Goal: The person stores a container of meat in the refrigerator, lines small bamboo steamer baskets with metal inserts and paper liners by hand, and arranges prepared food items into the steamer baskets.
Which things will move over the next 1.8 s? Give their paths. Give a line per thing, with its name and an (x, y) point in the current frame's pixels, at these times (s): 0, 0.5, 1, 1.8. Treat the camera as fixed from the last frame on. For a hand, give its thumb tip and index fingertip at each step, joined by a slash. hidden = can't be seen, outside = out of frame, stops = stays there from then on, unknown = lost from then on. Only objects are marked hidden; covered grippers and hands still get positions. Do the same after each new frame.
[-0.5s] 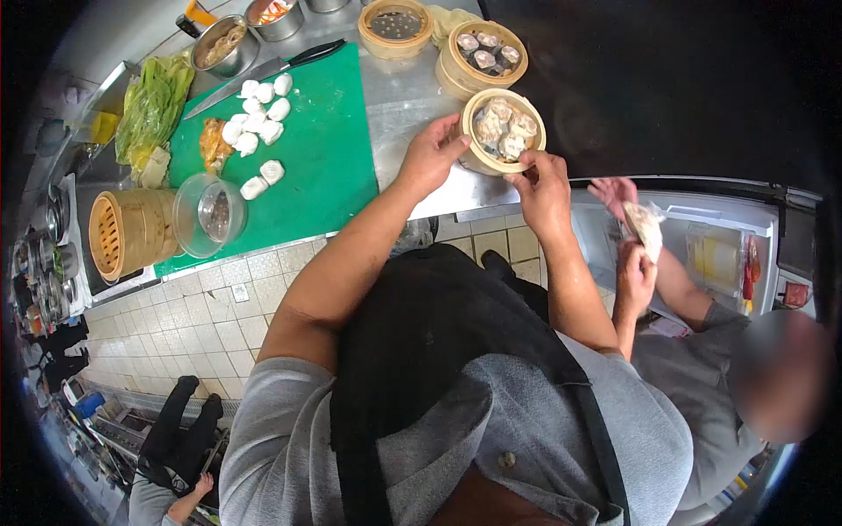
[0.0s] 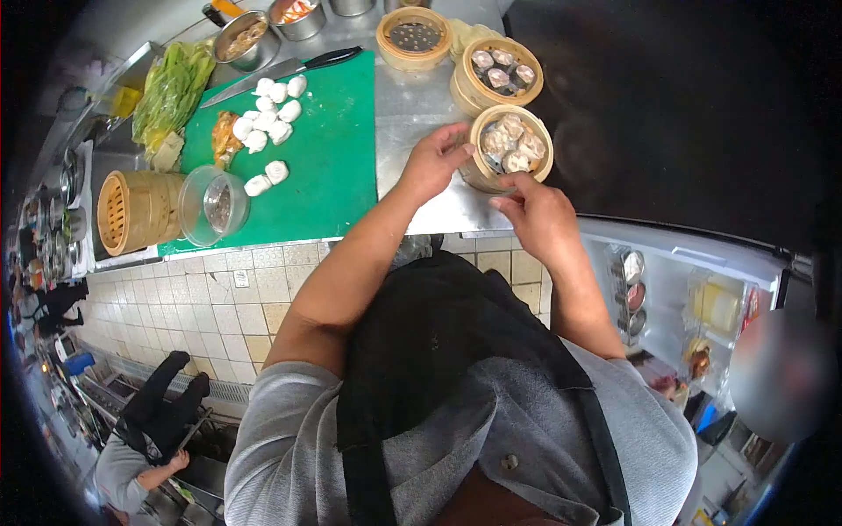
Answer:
empty bamboo steamer basket with perforated metal insert: (413, 37) (409, 34) (367, 108) (320, 179)
left hand: (468, 148)/(465, 130) (309, 234)/(306, 215) (258, 251)/(257, 231) (277, 239)/(273, 221)
right hand: (500, 200)/(509, 184) (406, 79)/(410, 54) (375, 151)/(375, 142) outside

